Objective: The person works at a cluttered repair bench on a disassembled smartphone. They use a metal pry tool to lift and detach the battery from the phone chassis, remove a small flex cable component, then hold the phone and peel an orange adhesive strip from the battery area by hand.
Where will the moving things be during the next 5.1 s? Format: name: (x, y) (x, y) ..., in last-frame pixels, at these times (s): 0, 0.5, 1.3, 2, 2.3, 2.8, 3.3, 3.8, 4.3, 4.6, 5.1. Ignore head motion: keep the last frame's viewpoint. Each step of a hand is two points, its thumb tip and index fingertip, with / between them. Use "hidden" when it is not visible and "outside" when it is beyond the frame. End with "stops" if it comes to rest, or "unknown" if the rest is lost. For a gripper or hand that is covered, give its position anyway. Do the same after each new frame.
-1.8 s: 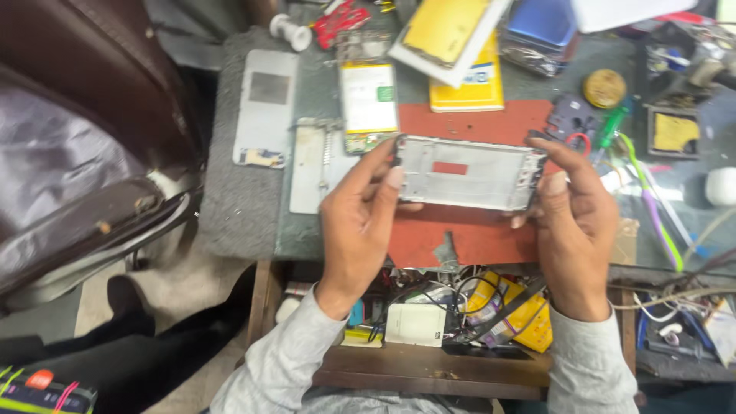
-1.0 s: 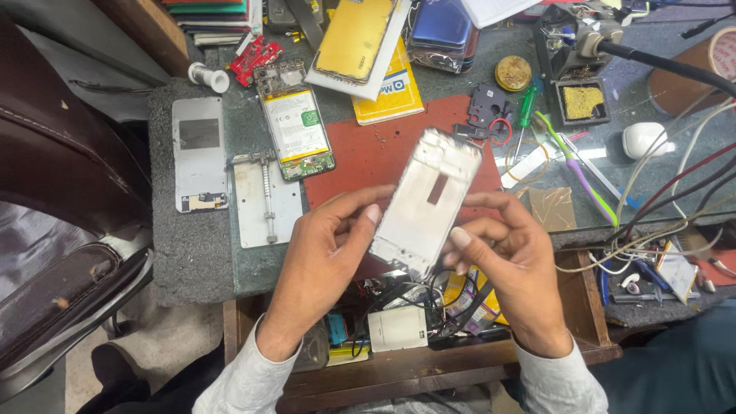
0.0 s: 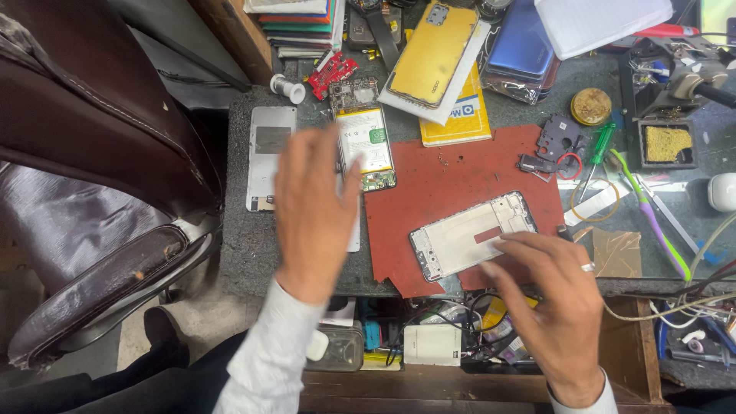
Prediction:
silver phone mid-frame: (473, 236) (483, 235) (483, 234) (472, 225) (447, 233) stops
opened smartphone with battery: (365, 135) (362, 135) (359, 206) (389, 227) stops
small green circuit board: (377, 181) (372, 182) (378, 259) (400, 279) (400, 283) (398, 283) (391, 285) (389, 287) (389, 286) (392, 285) (399, 284)
left hand: (362, 163)/(336, 125) (364, 142)/(317, 91) (351, 207)/(340, 188) (371, 236)/(370, 206) (373, 242)/(373, 211) (367, 239)/(367, 204) (372, 240)/(369, 202) stops
right hand: (490, 267)/(503, 244) (480, 272)/(485, 257) (426, 276)/(449, 255) (449, 263)/(457, 246) (430, 225)/(441, 197) (431, 257)/(431, 242) (415, 288)/(409, 274) (409, 285)/(398, 267) (408, 285)/(397, 266) (410, 287)/(401, 267) (432, 282)/(418, 262)

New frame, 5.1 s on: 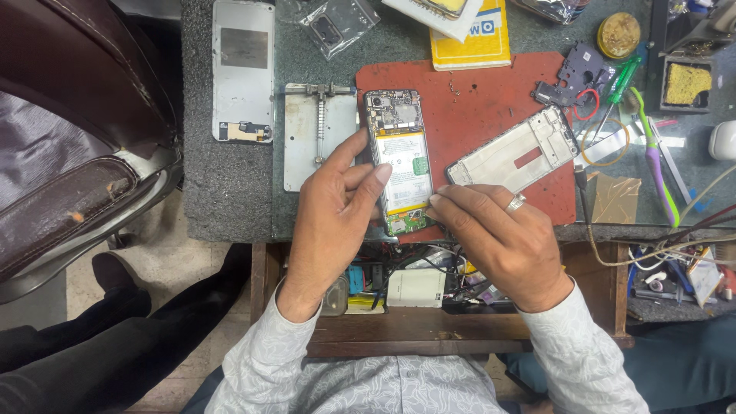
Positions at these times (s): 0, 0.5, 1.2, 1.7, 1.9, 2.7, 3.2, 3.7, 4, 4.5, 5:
left hand: (388, 171)/(377, 128) (387, 172)/(374, 126) (388, 176)/(378, 132) (387, 177)/(377, 133) (387, 176)/(377, 132) (383, 176)/(374, 129) (383, 172)/(374, 125) (383, 174)/(372, 126) (379, 194)/(359, 148) (381, 242)/(397, 214) (383, 239)/(395, 218)
right hand: (449, 221)/(438, 197) (440, 217)/(438, 198) (429, 146)/(431, 122) (427, 147)/(438, 119) (430, 146)/(441, 120) (420, 241)/(422, 210) (422, 236)/(420, 220) (431, 244)/(421, 224) (434, 244)/(421, 227) stops

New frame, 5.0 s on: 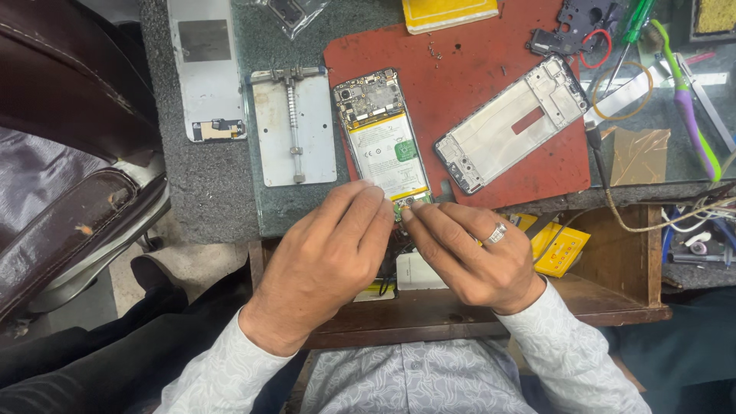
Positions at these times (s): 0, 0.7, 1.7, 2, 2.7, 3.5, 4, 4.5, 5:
metal tweezers pry tool: (706, 103) (706, 103) (706, 103) (706, 103) (706, 103) (706, 103) (706, 103) (661, 164) (605, 238)
left hand: (368, 225)/(378, 202) (365, 222)/(377, 198) (366, 223)/(375, 196) (366, 222)/(375, 195) (360, 219)/(367, 187) (354, 249)/(340, 198) (397, 240)/(366, 193) (429, 231)/(373, 173) (402, 226)/(372, 191)
right hand: (429, 224)/(412, 209) (427, 226)/(414, 211) (417, 222)/(408, 200) (417, 226)/(405, 199) (410, 228)/(421, 186) (409, 236)/(431, 190) outside outside (588, 245)/(600, 230)

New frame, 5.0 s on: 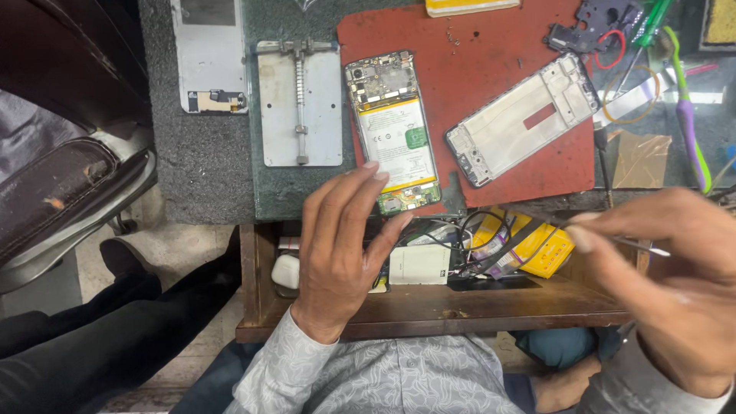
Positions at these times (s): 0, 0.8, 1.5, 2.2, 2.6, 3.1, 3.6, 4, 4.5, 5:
metal tweezers pry tool: (609, 238) (485, 260) (483, 261) (482, 170) (456, 158) (435, 112) (465, 174) (444, 119) (429, 111) (423, 110)
left hand: (405, 217)/(380, 177) (395, 216)/(402, 194) (388, 214)/(390, 188) (401, 221)/(390, 193) stops
right hand: (590, 244)/(603, 230) (471, 246)/(465, 223) (465, 244)/(463, 226) (449, 180)/(442, 175) (442, 168)/(436, 163) (422, 149)/(432, 152) (435, 185)/(430, 176) (423, 162)/(438, 153) (408, 156)/(423, 146) (413, 155)/(430, 151)

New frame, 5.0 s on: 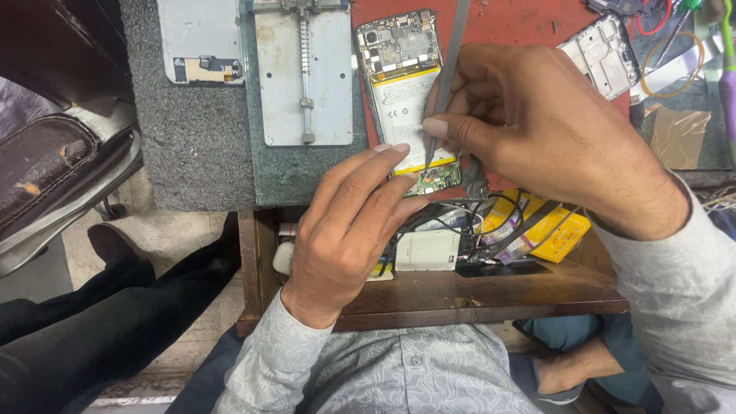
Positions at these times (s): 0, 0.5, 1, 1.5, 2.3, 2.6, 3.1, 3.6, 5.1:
metal tweezers pry tool: (447, 78) (470, 86) (469, 83) (473, 88) (460, 85) (494, 75) (526, 250) (481, 251) (479, 258)
left hand: (417, 201)/(407, 173) (420, 199)/(410, 169) (419, 202)/(414, 172) (419, 204)/(416, 171) (419, 204)/(418, 173) (420, 200)/(420, 174) (423, 201)/(423, 172) (425, 203)/(422, 169) (425, 212)/(419, 180)
right hand: (436, 130)/(454, 125) (447, 135)/(468, 127) (447, 133)/(449, 121) (447, 140)/(470, 132) (446, 137)/(454, 125) (468, 130)/(469, 114) (484, 218)/(501, 210) (476, 240)/(461, 214) (465, 240)/(449, 224)

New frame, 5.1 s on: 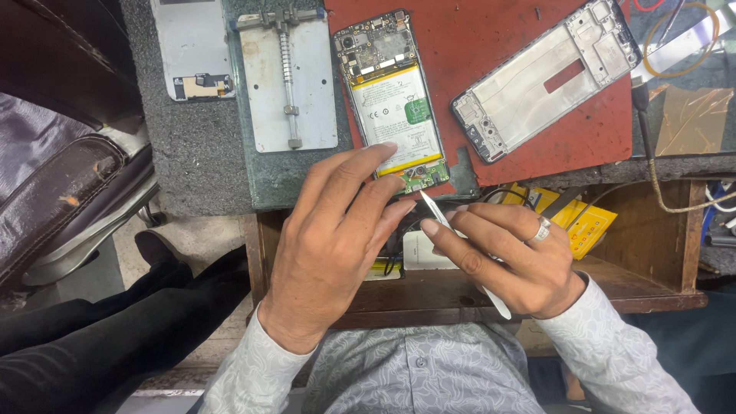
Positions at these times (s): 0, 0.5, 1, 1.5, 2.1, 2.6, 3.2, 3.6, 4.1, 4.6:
silver phone mid-frame: (546, 80) (546, 80) (546, 80) (546, 80) (539, 98) (533, 75) (540, 72) (541, 65) stops
metal tweezers pry tool: (465, 254) (503, 255) (514, 259) (587, 229) (640, 204) (646, 206) (613, 196) (630, 200) (655, 200) (508, 236)
small green circuit board: (422, 178) (426, 185) (454, 222) (512, 183) (580, 146) (578, 150) (527, 156) (558, 137) (587, 111) (587, 111)
left hand: (406, 210)/(395, 179) (402, 209)/(396, 187) (417, 242)/(428, 222) (489, 206)/(467, 114) (506, 192)/(482, 95) (544, 177)/(499, 91) (507, 189)/(498, 124) (472, 192)/(476, 167) (358, 200)/(349, 179) (385, 207)/(368, 175)
right hand: (453, 237)/(431, 221) (477, 245)/(464, 223) (477, 238)/(477, 232) (543, 196)/(563, 185) (600, 168)/(626, 160) (602, 176)/(634, 163) (575, 180)/(582, 155) (592, 153)/(612, 135) (630, 170)/(637, 136) (461, 213)/(455, 191)

